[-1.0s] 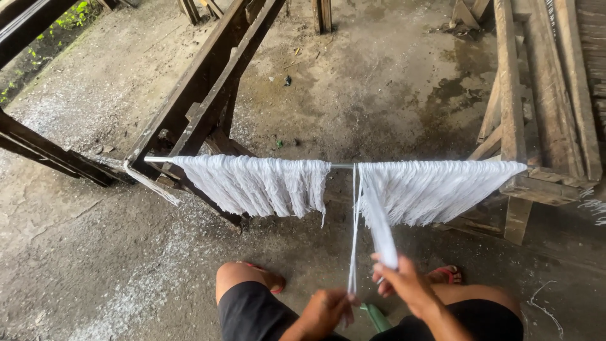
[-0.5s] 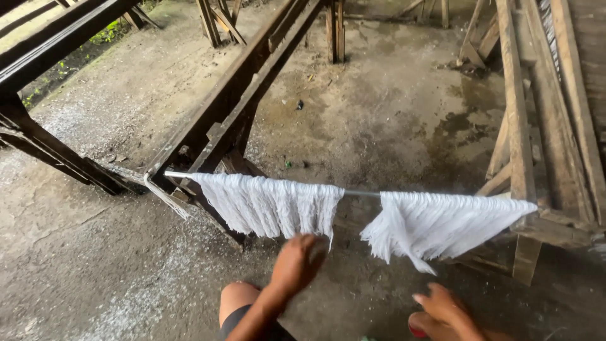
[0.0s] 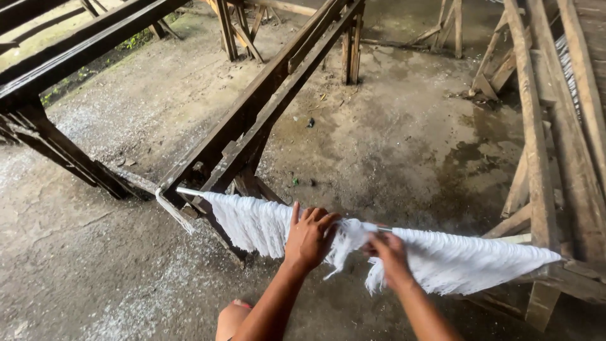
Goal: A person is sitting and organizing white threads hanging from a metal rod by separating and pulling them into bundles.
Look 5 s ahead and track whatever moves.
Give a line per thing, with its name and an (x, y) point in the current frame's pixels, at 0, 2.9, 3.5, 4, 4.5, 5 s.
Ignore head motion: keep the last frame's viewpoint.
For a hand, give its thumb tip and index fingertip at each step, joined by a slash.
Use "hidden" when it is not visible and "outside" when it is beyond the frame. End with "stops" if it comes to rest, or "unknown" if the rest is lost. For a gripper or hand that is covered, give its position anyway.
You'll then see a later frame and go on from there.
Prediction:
bundle of white threads: (377, 256) (394, 301) (397, 298) (396, 300) (374, 297) (383, 296)
left hand: (338, 225)/(340, 217) (393, 322)/(391, 328) (391, 335)/(388, 337) (402, 336)/(403, 338) (378, 339)/(374, 338) outside
right hand: (370, 235)/(367, 236) outside (414, 330)/(407, 338) outside (410, 335)/(401, 332) outside

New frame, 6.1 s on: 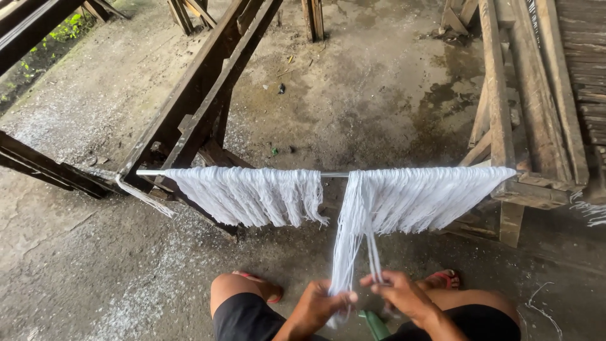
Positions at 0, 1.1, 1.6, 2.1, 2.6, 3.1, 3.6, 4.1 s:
bundle of white threads: (351, 242) (348, 238) (352, 239) (351, 240) (353, 241) (356, 238) (351, 235) (363, 239)
left hand: (357, 296)/(351, 307) (342, 288)/(342, 283) (347, 287)/(345, 285) (346, 286)/(348, 277) (315, 263)/(342, 283) (344, 280)/(347, 294) (339, 281)/(348, 299) (332, 278)/(334, 282)
right hand: (373, 287)/(364, 284) (360, 277)/(350, 282) (349, 283)/(344, 284) (347, 277)/(349, 284) (370, 274)/(359, 286) (374, 279)/(373, 295) (344, 274)/(343, 281) (366, 280)/(362, 288)

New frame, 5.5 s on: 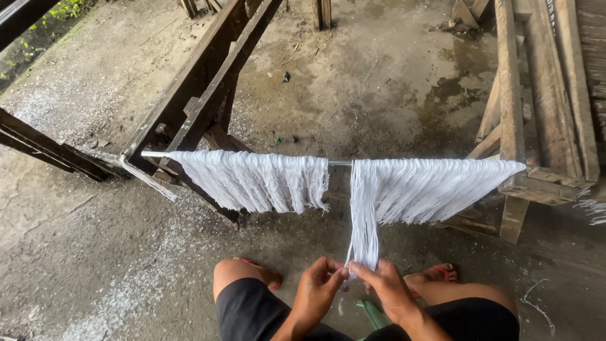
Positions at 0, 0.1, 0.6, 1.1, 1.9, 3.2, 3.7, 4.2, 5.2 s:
bundle of white threads: (364, 223) (364, 223) (374, 227) (372, 226) (384, 220) (355, 202) (352, 219) (354, 226) (348, 229)
left hand: (348, 270)/(344, 275) (350, 271)/(345, 278) (336, 272)/(337, 273) (357, 264)/(355, 273) (358, 306)/(353, 309) (314, 176)/(311, 157) (351, 236)/(342, 219) (356, 249)/(357, 252) (344, 270)/(341, 271)
right hand: (351, 267)/(356, 279) (351, 268)/(350, 269) (371, 267)/(381, 280) (372, 273)/(374, 281) (391, 269)/(390, 284) (352, 216)/(343, 221) unknown

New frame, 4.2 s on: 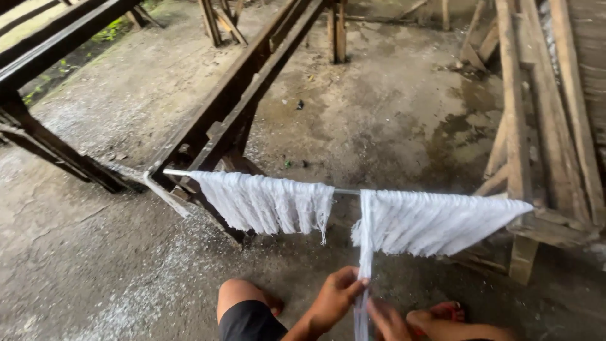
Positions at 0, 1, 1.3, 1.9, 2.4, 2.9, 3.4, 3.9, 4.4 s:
bundle of white threads: (365, 256) (359, 259) (368, 264) (365, 262) (362, 259) (333, 236) (367, 255) (366, 254) (360, 246)
left hand: (367, 279)/(368, 283) (353, 301)/(350, 302) (367, 315)/(367, 317) (350, 314)/(341, 316) (357, 324)/(360, 307) (309, 274)/(313, 292) (381, 291)/(378, 289) (378, 281)/(379, 290) (375, 271)/(377, 277)
right hand: (373, 325)/(370, 304) (387, 305)/(379, 301) (367, 304)/(369, 310) (395, 301)/(396, 307) (382, 297)/(368, 280) (452, 271)/(450, 295) outside (380, 286)/(381, 294) (396, 282)/(393, 287)

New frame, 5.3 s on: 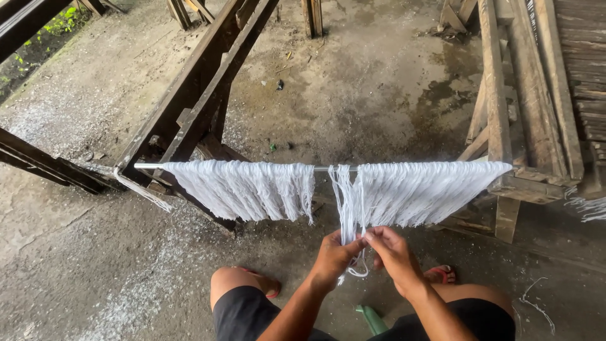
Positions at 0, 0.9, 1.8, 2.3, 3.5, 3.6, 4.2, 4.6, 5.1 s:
bundle of white threads: (348, 218) (341, 227) (338, 228) (341, 228) (340, 230) (343, 229) (345, 226) (339, 220) (343, 231)
left hand: (368, 238)/(363, 244) (350, 270)/(358, 271) (346, 268)/(345, 275) (343, 267)/(346, 265) (328, 248)/(331, 259) (323, 246)/(326, 252) (352, 250)/(353, 255) (318, 242)/(318, 246) (338, 266)/(336, 262)
right hand: (367, 236)/(364, 241) (355, 247)/(351, 254) (363, 252)/(364, 257) (342, 257)/(346, 263) (353, 258)/(353, 262) (360, 257)/(356, 258) (351, 258)/(345, 259) (383, 246)/(385, 254) (357, 270)/(352, 263)

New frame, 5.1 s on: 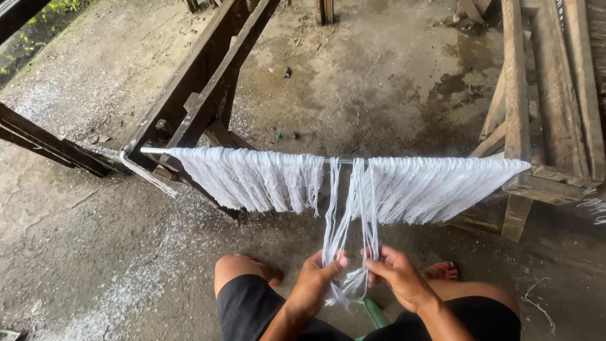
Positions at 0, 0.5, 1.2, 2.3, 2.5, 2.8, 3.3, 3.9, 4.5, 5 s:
bundle of white threads: (352, 225) (351, 221) (353, 221) (355, 209) (366, 213) (353, 218) (358, 219) (366, 212) (365, 220) (350, 218)
left hand: (346, 260)/(344, 257) (352, 278)/(347, 284) (347, 262)/(343, 270) (347, 226)/(347, 234) (338, 245)/(336, 258) (348, 271)/(358, 274) (336, 256)/(336, 262) (329, 270)/(342, 283) (327, 258)/(335, 257) (332, 271)/(330, 278)
right hand: (365, 265)/(359, 257) (388, 247)/(384, 248) (356, 255)/(359, 261) (360, 242)/(362, 242) (384, 235)/(381, 236) (355, 243)/(342, 245) (353, 255)/(351, 257) (366, 244)/(360, 238) (359, 252)/(364, 258) (333, 256)/(329, 257)

